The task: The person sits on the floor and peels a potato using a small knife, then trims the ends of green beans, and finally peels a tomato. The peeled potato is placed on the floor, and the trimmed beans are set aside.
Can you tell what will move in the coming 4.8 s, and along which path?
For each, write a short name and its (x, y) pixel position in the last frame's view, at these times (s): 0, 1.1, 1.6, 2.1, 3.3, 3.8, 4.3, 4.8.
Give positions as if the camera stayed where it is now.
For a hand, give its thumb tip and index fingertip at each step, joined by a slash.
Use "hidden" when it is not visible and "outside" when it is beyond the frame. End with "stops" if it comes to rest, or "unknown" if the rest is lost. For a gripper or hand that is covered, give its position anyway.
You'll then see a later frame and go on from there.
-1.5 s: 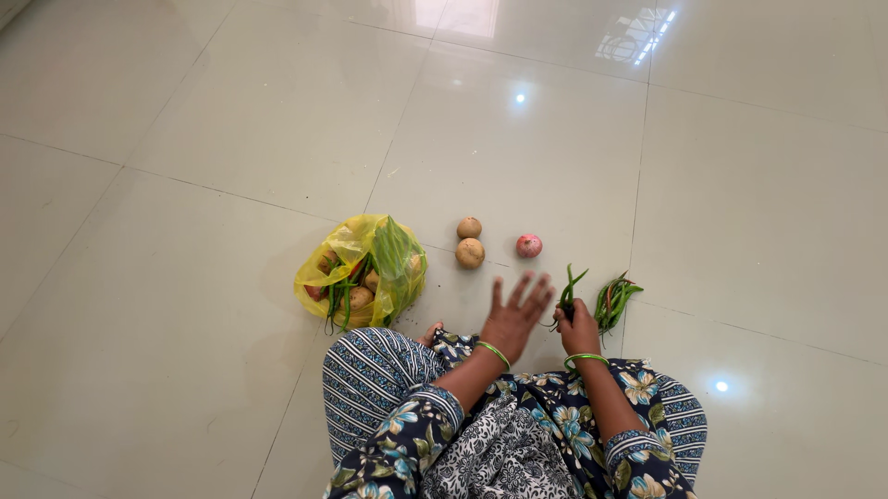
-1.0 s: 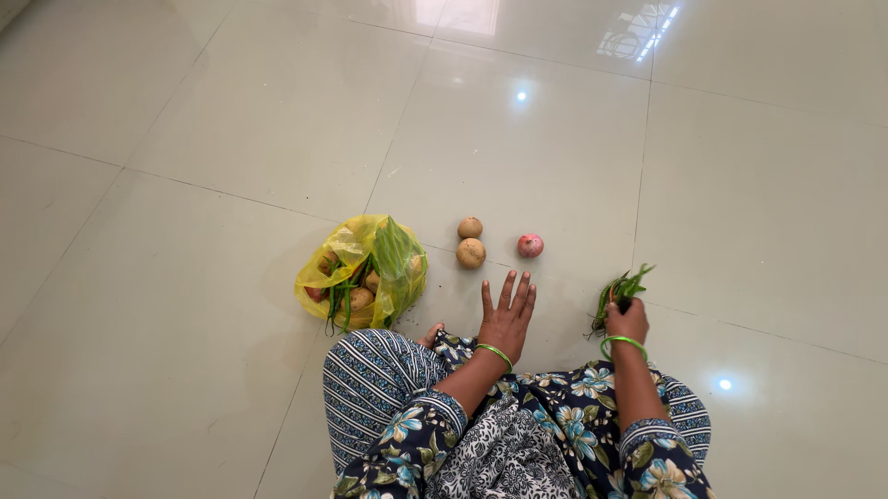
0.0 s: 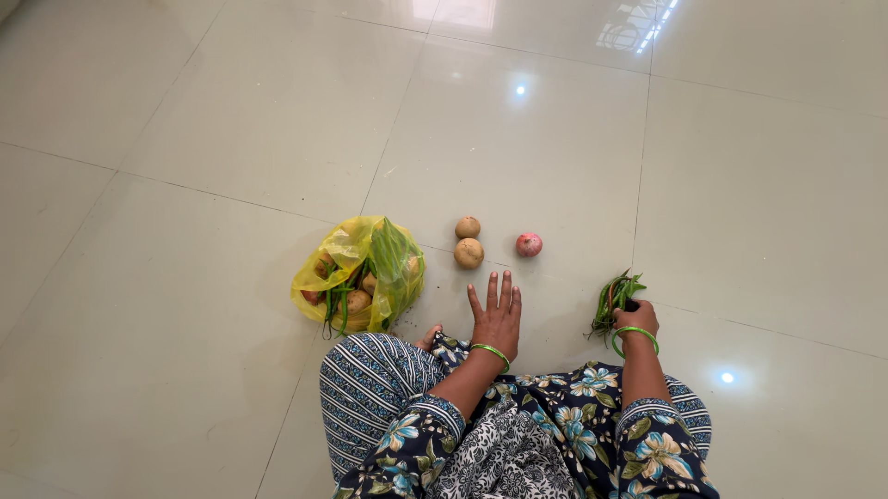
small black cloth: (630, 306) (632, 308) (650, 305) (600, 304) (588, 309) (588, 312) (582, 311) (580, 311)
left hand: (507, 323)/(515, 287) (507, 319)/(512, 286) (542, 318)/(532, 319) (626, 466)/(636, 448) (562, 390)/(547, 369) (359, 293)/(361, 288) (390, 232)/(390, 225) (371, 240)/(376, 231)
right hand: (615, 308)/(628, 303) (621, 315)/(627, 317) (638, 312)/(656, 306) (589, 306)/(601, 296) (578, 311)/(589, 299) (579, 313)/(591, 301) (572, 313)/(590, 302) (570, 314)/(587, 303)

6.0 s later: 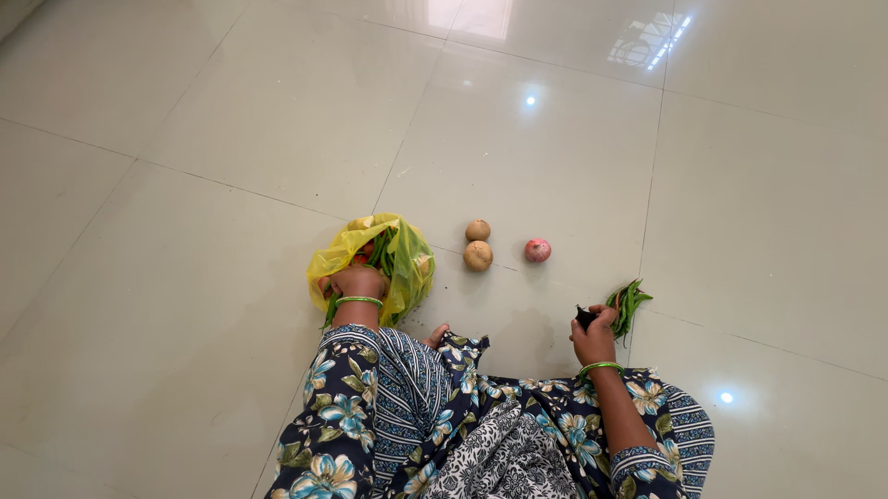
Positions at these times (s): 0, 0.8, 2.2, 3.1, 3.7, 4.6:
small black cloth: (586, 317) (581, 317) (573, 321) (574, 317) (574, 315) (567, 323)
red tomato: (364, 254) hidden hidden hidden (360, 261) (506, 275)
left hand: (379, 281)/(365, 283) (362, 251)/(364, 244) (361, 255)/(356, 249) (362, 277)/(352, 255) (370, 270)/(349, 254) (489, 269)/(499, 258)
right hand: (575, 320)/(595, 311) (572, 320)/(588, 310) (565, 323)/(575, 315) (566, 322)/(575, 314) (566, 319)/(576, 311) (558, 326)/(569, 318)

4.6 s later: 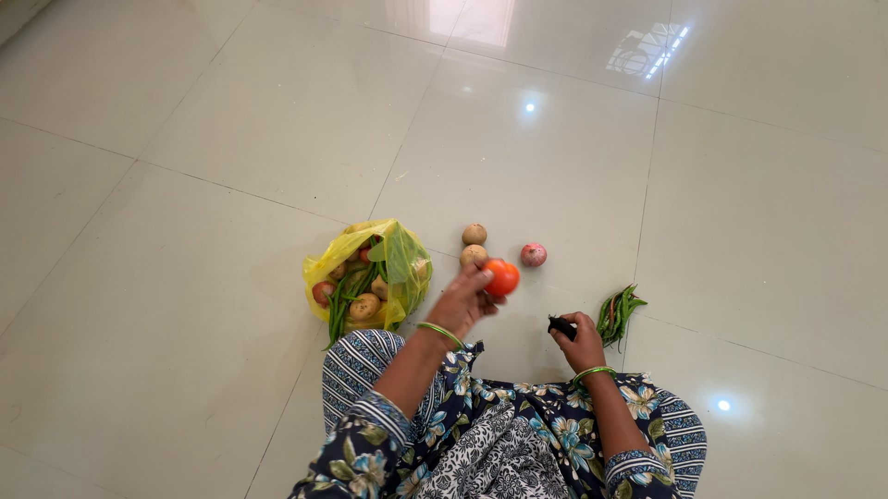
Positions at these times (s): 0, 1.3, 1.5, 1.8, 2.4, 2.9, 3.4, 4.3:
small black cloth: (562, 327) (537, 320) (539, 321) (552, 322) (548, 311) (550, 315) (551, 320) hidden
red tomato: (501, 277) (522, 325) (529, 329) (544, 336) (531, 312) (527, 315) (542, 334) (525, 328)
left hand: (485, 272)/(494, 262) (530, 316)/(517, 316) (536, 327)/(524, 322) (543, 337)/(536, 323) (532, 314)/(518, 308) (532, 319)/(526, 308) (543, 337)/(536, 319) (537, 334)/(524, 322)
right hand: (553, 330)/(564, 322) (537, 327)/(533, 307) (546, 321)/(535, 311) (570, 314)/(542, 314) (550, 321)/(545, 301) (528, 331)/(534, 299) (570, 315)/(541, 310) (537, 328)/(526, 314)

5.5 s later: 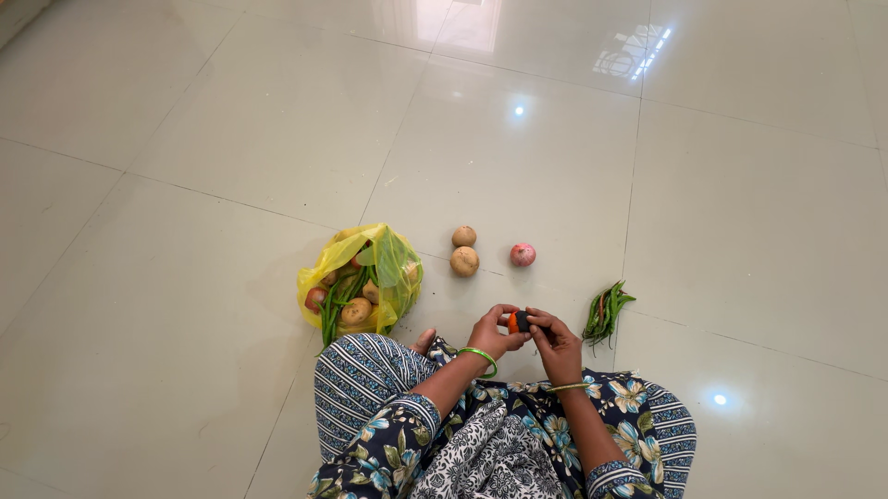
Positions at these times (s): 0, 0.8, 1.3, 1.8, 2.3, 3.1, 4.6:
small black cloth: (523, 322) (529, 324) (537, 323) (535, 323) (523, 325) (540, 324) (539, 335)

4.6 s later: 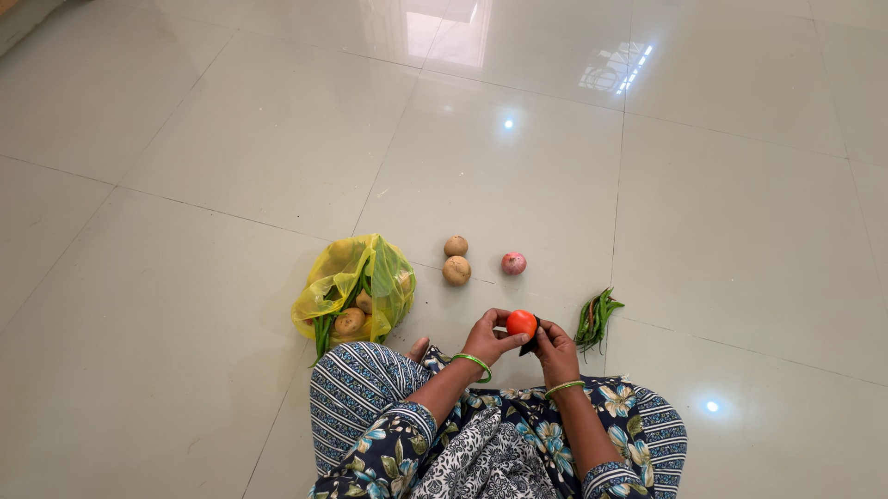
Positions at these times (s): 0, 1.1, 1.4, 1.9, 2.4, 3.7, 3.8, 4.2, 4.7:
small black cloth: (531, 340) (535, 335) (535, 344) (524, 363) (534, 352) (522, 330) (525, 329) (533, 337) (506, 321)
red tomato: (522, 326) (518, 330) (516, 332) (504, 364) (517, 355) (508, 332) (509, 330) (513, 330) (500, 323)
left hand: (527, 337)/(514, 316) (524, 345)/(517, 317) (521, 342)/(514, 319) (510, 374)/(501, 354) (526, 376)/(517, 339) (513, 345)/(512, 315) (513, 345)/(512, 312) (514, 345)/(514, 314) (512, 339)/(500, 318)
right hand: (540, 328)/(533, 322) (541, 330)/(537, 320) (541, 343)/(538, 333) (535, 368)/(526, 354) (544, 358)/(538, 344) (532, 332)/(526, 319) (535, 328)/(527, 316) (539, 327)/(530, 315) (518, 341)/(504, 320)

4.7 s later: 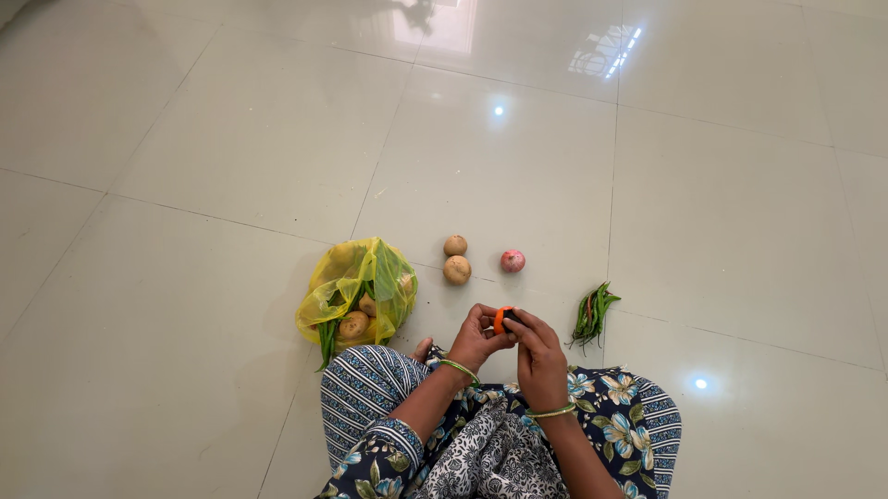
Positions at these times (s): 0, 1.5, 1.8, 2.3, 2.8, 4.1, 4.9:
small black cloth: (509, 320) (528, 327) (532, 327) (513, 318) (518, 316) (524, 321) (534, 329)
left hand: (515, 336)/(502, 315) (497, 312)/(505, 305) (508, 322)/(508, 311) (507, 321)/(504, 303) (494, 308)/(499, 302) (516, 332)/(508, 309) (513, 330)/(511, 299)
right hand: (521, 339)/(508, 319) (536, 330)/(528, 311) (540, 326)/(528, 310) (521, 332)/(507, 309) (525, 329)/(518, 304) (536, 328)/(521, 307) (541, 326)/(537, 308)

